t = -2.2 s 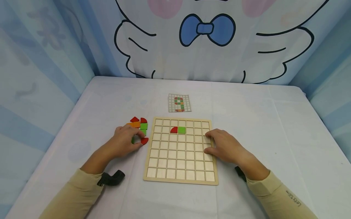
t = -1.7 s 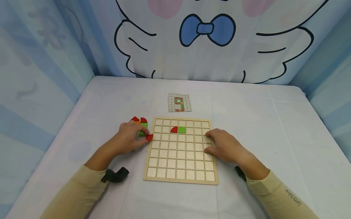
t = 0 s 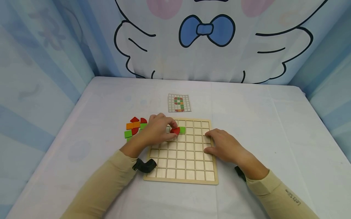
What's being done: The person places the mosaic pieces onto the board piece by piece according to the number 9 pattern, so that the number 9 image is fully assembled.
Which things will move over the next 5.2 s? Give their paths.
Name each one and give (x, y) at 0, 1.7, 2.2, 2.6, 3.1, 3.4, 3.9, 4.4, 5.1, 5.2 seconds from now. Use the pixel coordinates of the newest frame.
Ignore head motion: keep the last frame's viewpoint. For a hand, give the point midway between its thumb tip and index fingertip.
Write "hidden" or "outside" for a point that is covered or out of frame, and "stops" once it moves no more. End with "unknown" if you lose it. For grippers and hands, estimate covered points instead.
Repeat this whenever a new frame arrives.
red quarter-circle mosaic piece: (176, 131) (190, 130) stops
left hand: (178, 132) (190, 130) stops

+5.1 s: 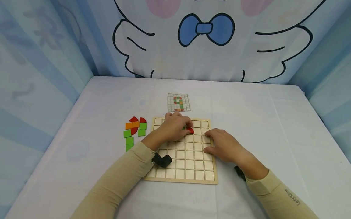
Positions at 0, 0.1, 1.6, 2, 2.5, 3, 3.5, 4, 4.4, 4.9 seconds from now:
left hand: (192, 129) (192, 129) (190, 130) (189, 130) (187, 129) (176, 130) (161, 130) (147, 132) (142, 132) (142, 132)

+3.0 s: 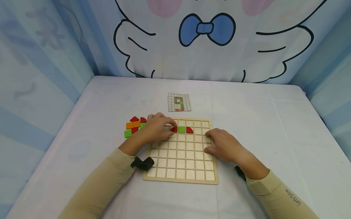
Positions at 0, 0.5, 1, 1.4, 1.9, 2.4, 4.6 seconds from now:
green square mosaic piece: (143, 132) (143, 132) (143, 132) (143, 132) (143, 132) (143, 134) (168, 137)
left hand: (176, 130) (162, 130) (147, 131) (143, 131) (143, 132) (144, 133) (169, 136)

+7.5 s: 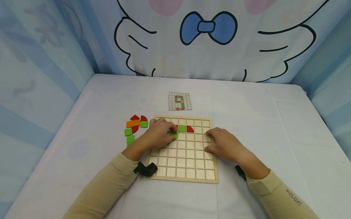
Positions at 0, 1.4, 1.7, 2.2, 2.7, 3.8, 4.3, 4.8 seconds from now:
left hand: (178, 134) (157, 126) (150, 126) (146, 126) (145, 125) (147, 126) (147, 127) (151, 128)

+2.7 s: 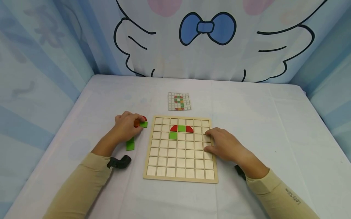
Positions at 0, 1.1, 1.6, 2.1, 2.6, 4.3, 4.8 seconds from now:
green square mosaic piece: (144, 124) (145, 127) (145, 127) (149, 129) (158, 131) (181, 137) (184, 137)
left hand: (145, 125) (146, 126) (147, 127) (150, 128) (160, 130) (183, 137) (186, 137)

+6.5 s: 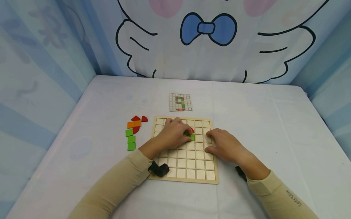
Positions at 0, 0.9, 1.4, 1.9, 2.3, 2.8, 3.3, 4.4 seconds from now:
wooden grid board: (183, 148) (183, 148) (183, 148) (183, 148) (181, 148) (178, 144) stops
left hand: (193, 137) (189, 133) (174, 130) (157, 132) (148, 136) (136, 141) (136, 145) (139, 145)

